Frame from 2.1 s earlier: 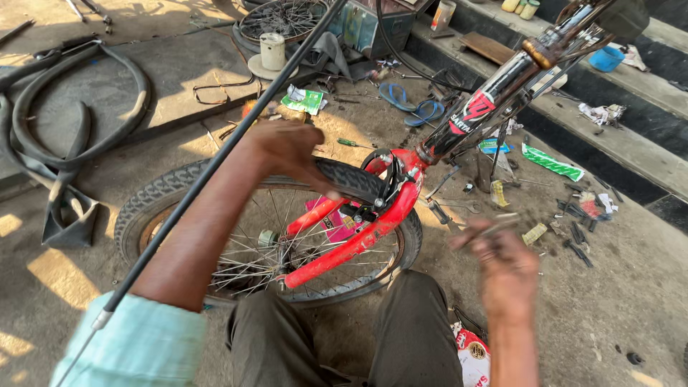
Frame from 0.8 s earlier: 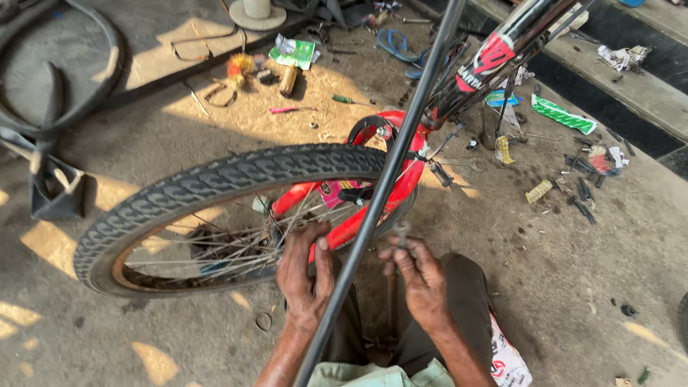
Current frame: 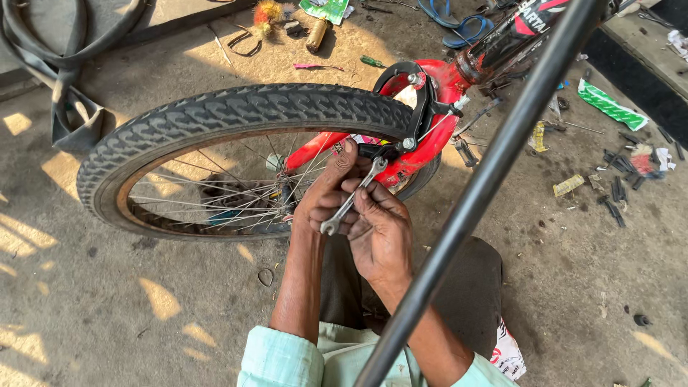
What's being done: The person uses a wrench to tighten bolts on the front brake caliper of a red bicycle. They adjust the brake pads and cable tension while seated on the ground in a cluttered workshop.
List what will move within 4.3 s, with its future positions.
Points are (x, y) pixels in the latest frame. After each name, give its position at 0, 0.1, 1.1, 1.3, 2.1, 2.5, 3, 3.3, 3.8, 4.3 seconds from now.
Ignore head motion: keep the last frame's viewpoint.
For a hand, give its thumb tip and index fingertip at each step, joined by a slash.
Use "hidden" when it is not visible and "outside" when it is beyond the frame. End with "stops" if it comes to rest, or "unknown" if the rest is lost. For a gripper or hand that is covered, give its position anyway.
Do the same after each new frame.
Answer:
small silver open-ended wrench: (354, 196) (352, 195) (403, 193) (404, 195) (408, 170) (407, 170) (406, 170) (383, 193) (382, 207) (404, 169)
left hand: (347, 145)/(370, 167) (347, 147)/(369, 167) (350, 140)/(360, 165) (350, 144)/(373, 152) (354, 141)/(377, 155) (353, 145)/(371, 158) (354, 142)/(370, 160) (354, 140)/(374, 150) stops
right hand: (366, 193)/(347, 189) (366, 191)/(347, 185) (399, 202)/(402, 193) (403, 203)/(404, 193) (418, 179)/(423, 171) (419, 180)/(422, 172) (420, 180)/(420, 175) (383, 189)/(386, 183) (383, 217)/(385, 205) (420, 180)/(423, 171)

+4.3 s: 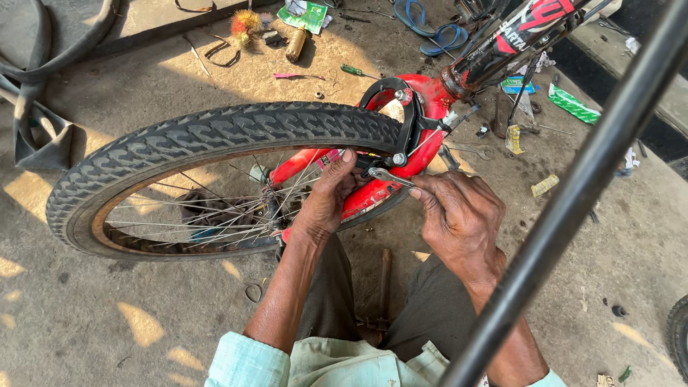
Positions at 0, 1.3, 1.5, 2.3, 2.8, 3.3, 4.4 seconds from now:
small silver open-ended wrench: (400, 182) (462, 205) (494, 198) (485, 78) (511, 60) (497, 90) hidden
red and black bicycle: (434, 99) (436, 99) (436, 99) (481, 134) (452, 113) (427, 121) (431, 117)
left hand: (346, 155)/(367, 162) (358, 191)/(360, 169) (357, 204)/(338, 173) (226, 203)/(163, 163) (204, 317)/(196, 251) outside/(323, 384) (334, 176)/(353, 179)
right hand: (416, 192)/(419, 183) (464, 219)/(462, 208) (502, 215)/(502, 209) (493, 90)/(495, 77) (508, 89)/(515, 76) (480, 118)/(479, 119) outside

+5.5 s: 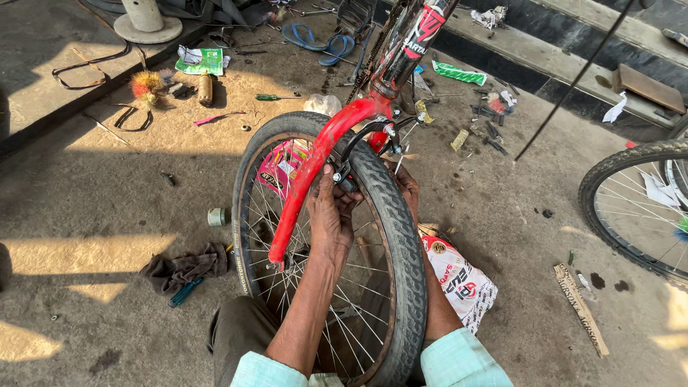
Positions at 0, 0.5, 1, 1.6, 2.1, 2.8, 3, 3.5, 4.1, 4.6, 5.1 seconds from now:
small silver open-ended wrench: (400, 161) (400, 158) (408, 157) (357, 179) (341, 182) (350, 161) (332, 144) (321, 133) (406, 118) (430, 128) (407, 123)
red and black bicycle: (375, 108) (376, 105) (376, 103) (381, 97) (383, 95) (382, 94) (381, 91) (382, 88) (380, 97) stops
left hand: (328, 169)/(333, 172) (325, 162)/(336, 165) (324, 163)/(334, 168) (323, 163)/(337, 169) (326, 162)/(334, 168) (325, 160)/(338, 163) (326, 162)/(339, 158) (362, 181)/(338, 153) stops
right hand: (389, 167)/(382, 163) (384, 169)/(379, 162) (404, 169)/(395, 164) (372, 197)/(362, 175) (351, 228)/(352, 182) (359, 161)/(357, 156) (334, 131)/(326, 123) (306, 109)/(299, 98) (441, 94)/(442, 82) (466, 107)/(471, 97) (440, 98)/(444, 90)

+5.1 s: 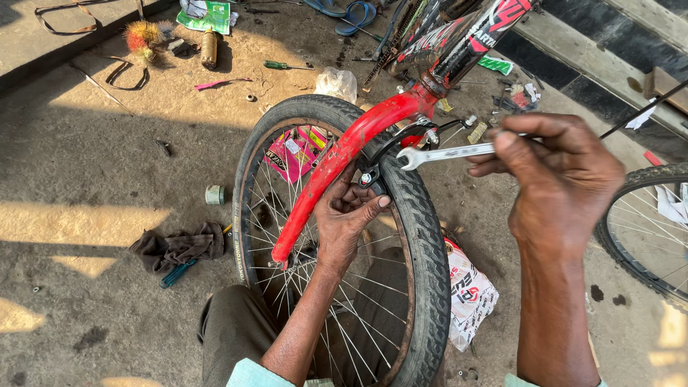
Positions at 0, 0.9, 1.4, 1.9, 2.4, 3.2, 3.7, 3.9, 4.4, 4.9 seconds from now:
small silver open-ended wrench: (457, 153) (387, 148) (393, 159) (362, 213) (408, 183) (394, 189) (375, 210) (363, 219) (340, 223) (489, 245)
left hand: (385, 203)/(357, 160) (388, 202)/(359, 157) (387, 202)/(358, 157) (388, 201)/(364, 160) (391, 205)/(356, 157) (389, 200)/(365, 156) (393, 198)/(366, 155) (390, 199)/(373, 168) (389, 199)/(363, 158) (397, 224)/(359, 172)
right hand: (504, 130)/(511, 121) (402, 116)/(400, 113) (419, 135)/(414, 137) (348, 258)/(350, 239) (440, 189)/(428, 180) (410, 200)/(403, 185) (379, 235)/(378, 218) (361, 238)/(359, 215) (336, 247)/(339, 220) (484, 273)/(485, 252)

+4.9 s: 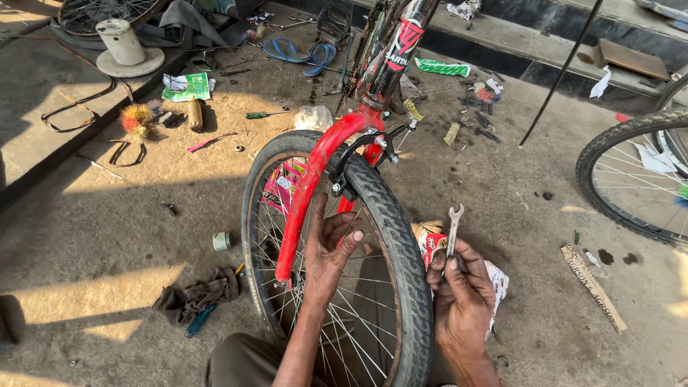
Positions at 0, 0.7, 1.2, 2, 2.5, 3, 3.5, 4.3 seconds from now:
small silver open-ended wrench: (453, 234) (321, 201) (366, 172) (370, 188) (390, 164) (387, 131) (375, 131) (367, 133)
red and black bicycle: (365, 118) (384, 107) (385, 103) (374, 102) (359, 107) (344, 111) (341, 112) (350, 112)
left hand: (362, 234)/(323, 195) (311, 239)/(247, 185) (303, 221)/(264, 180) (353, 182)/(311, 134) (327, 173)/(293, 155) (326, 175)/(307, 140) (328, 177)/(305, 136) (332, 179)/(312, 134)
right hand: (453, 262)/(451, 242) (332, 228)/(327, 204) (354, 184)/(358, 172) (373, 204)/(366, 187) (395, 177)/(392, 163) (391, 150)/(393, 133) (379, 154)/(382, 135) (367, 153)/(368, 132)

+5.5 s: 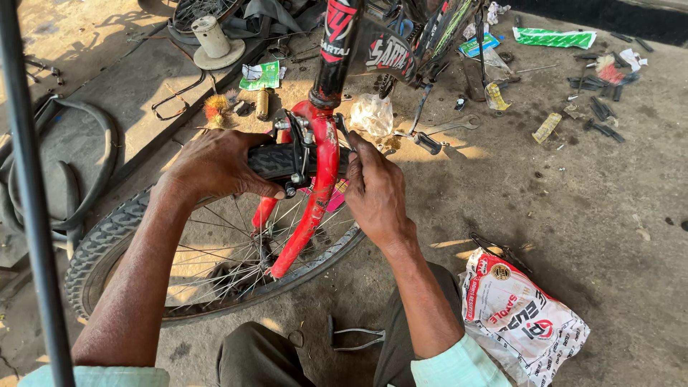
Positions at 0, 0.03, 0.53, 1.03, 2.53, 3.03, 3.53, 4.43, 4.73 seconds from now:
small silver open-ended wrench: (346, 134) (345, 136) (352, 134) (368, 118) (311, 190) (257, 126) (378, 142) (351, 143) (354, 143)
red and black bicycle: (320, 118) (321, 120) (324, 118) (327, 111) (306, 112) (313, 117) (317, 112) (321, 116) (323, 117)
left hand: (282, 206)/(273, 157) (283, 206)/(273, 155) (278, 202)/(273, 159) (290, 201)/(272, 148) (276, 201)/(258, 149) (278, 206)/(260, 160) (281, 196)/(265, 164) (290, 197)/(278, 153) (293, 200)/(279, 148)
right hand: (354, 159)/(352, 137) (354, 158)/(351, 136) (364, 146)/(351, 131) (370, 120)/(365, 121) (316, 196)/(315, 180) (253, 78)/(246, 50) (394, 161)/(394, 144) (358, 176)/(360, 153) (365, 170)/(363, 154)

